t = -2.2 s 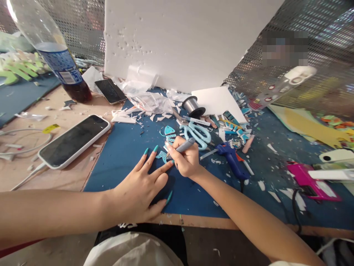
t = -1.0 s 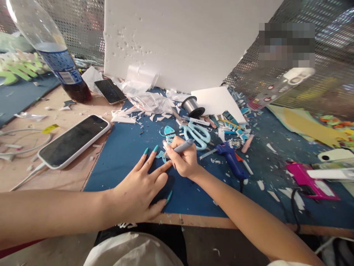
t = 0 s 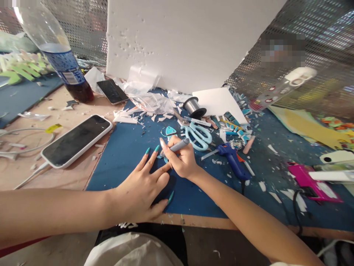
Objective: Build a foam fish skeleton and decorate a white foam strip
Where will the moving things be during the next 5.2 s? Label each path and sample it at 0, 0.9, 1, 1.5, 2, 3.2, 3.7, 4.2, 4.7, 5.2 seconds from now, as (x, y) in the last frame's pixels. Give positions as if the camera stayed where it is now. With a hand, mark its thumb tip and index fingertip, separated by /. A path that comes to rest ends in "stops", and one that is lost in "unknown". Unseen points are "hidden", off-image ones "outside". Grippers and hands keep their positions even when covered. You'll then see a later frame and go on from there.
gray marker pen: (176, 147) (175, 147) (175, 147) (188, 147) (186, 148) (184, 150) (183, 149) (184, 149) (185, 149) (186, 148)
right hand: (163, 145)/(173, 157) (162, 145)/(171, 157) (161, 146)/(170, 157) (173, 143)/(181, 157) (172, 146)/(181, 159) (168, 148)/(180, 161) (169, 147)/(180, 161) (168, 148)/(180, 161) (170, 149)/(180, 162) (169, 146)/(178, 158)

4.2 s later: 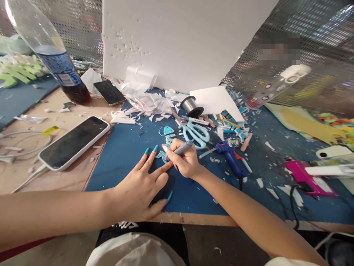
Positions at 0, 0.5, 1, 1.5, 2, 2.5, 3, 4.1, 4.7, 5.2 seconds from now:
gray marker pen: (181, 149) (182, 149) (183, 147) (173, 147) (172, 148) (183, 145) (192, 147) (188, 151) (173, 146) (171, 145)
right hand: (165, 148)/(178, 160) (167, 149)/(177, 161) (166, 145)/(175, 158) (160, 146)/(169, 157) (159, 147)/(168, 158) (168, 142)/(176, 155) (177, 144)/(184, 157) (173, 149)/(180, 160) (158, 145)/(167, 156) (155, 146)/(167, 157)

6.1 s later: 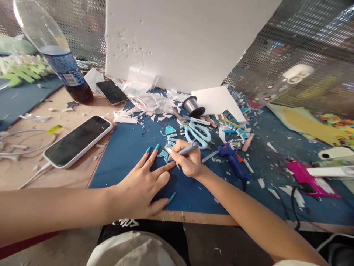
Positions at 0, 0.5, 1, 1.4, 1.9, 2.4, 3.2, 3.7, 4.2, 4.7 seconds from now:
gray marker pen: (185, 150) (184, 150) (204, 129) (192, 136) (183, 139) (176, 156) hidden hidden (177, 123) (177, 123)
left hand: (167, 199)/(164, 182) (167, 199)/(163, 182) (160, 171)/(157, 166) (155, 141)/(158, 141) (157, 141)/(164, 136) (147, 148)/(158, 141) (160, 150)/(164, 124) (154, 140)/(161, 131) (158, 124)/(152, 124) (157, 124)/(151, 123)
right hand: (170, 149)/(178, 161) (169, 150)/(177, 162) (192, 120)/(192, 131) (192, 125)/(182, 133) (173, 137)/(172, 139) (169, 157)/(171, 163) (190, 125)/(187, 123) (166, 145)/(167, 128) (163, 149)/(158, 136) (167, 144)/(162, 136)

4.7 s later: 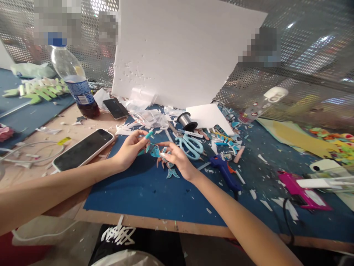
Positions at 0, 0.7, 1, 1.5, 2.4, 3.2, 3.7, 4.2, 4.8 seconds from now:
blue foam fish skeleton: (163, 158) (164, 151) (169, 147) (165, 149) (242, 114) hidden hidden hidden hidden
notched white foam sheet: (206, 117) (206, 117) (206, 117) (206, 117) (206, 117) (155, 119) (169, 160) stops
black wire spool: (187, 122) (187, 122) (187, 122) (187, 122) (187, 122) (187, 122) (187, 122) (187, 122) (179, 120)
left hand: (152, 137)/(148, 136) (151, 138)/(148, 133) (151, 138)/(151, 130) (145, 133)/(146, 130) (151, 138)/(152, 144) (134, 125)/(142, 125) (159, 147)/(157, 145) stops
right hand: (161, 155)/(158, 147) (162, 154)/(160, 153) (167, 147)/(166, 146) (166, 149)/(165, 149) (229, 114)/(233, 117) (175, 119)/(187, 120) (213, 121)/(224, 125) (207, 121)/(206, 118) (182, 131)/(181, 122)

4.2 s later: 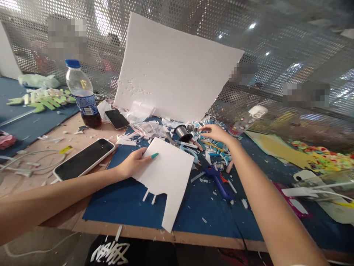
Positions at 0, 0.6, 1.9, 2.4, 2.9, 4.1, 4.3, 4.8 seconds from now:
notched white foam sheet: (165, 168) (166, 169) (159, 174) (154, 171) (154, 171) (145, 159) stops
black wire spool: (183, 134) (175, 132) (181, 125) stops
left hand: (158, 157)/(154, 156) (157, 157)/(153, 157) (147, 158)/(141, 138) (156, 222)/(174, 180) (146, 203)/(174, 179) (152, 178)/(159, 162) stops
right hand: (201, 133)/(199, 130) (178, 142)/(177, 133) (170, 166)/(174, 163) (170, 166)/(170, 161) (183, 167)/(180, 163) (182, 144)/(185, 143) (184, 144)/(187, 139) (189, 138)/(189, 135)

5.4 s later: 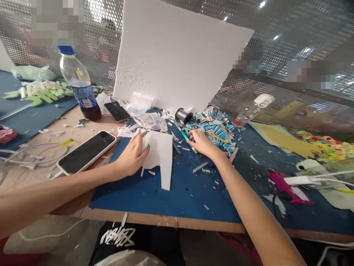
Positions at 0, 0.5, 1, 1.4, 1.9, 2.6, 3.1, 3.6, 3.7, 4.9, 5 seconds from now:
notched white foam sheet: (154, 151) (159, 154) (165, 160) (169, 171) (167, 175) (166, 172) (161, 160) (175, 150) (175, 172) (161, 170) (160, 169)
green utility knife: (185, 137) (189, 129) (193, 127) (190, 136) (188, 138) (171, 148) (186, 131) (204, 122) (204, 122) (192, 130) (187, 133)
left hand: (146, 147)/(148, 134) (156, 158)/(149, 138) (157, 165)/(149, 134) (157, 171)/(154, 140) (155, 168)/(155, 145) (159, 210)/(180, 183) (145, 174)/(170, 168) (156, 174)/(177, 168) (162, 210)/(180, 203) (151, 206)/(164, 188) (148, 207)/(164, 188)
right hand: (188, 141)/(187, 137) (190, 135)/(189, 133) (193, 134)/(193, 136) (189, 139)/(193, 137) (183, 138)/(181, 141) (176, 151)/(166, 139) (186, 137)/(181, 129) (200, 126)/(196, 123) (201, 126)/(196, 124) (190, 134)/(187, 127) (186, 138)/(183, 127)

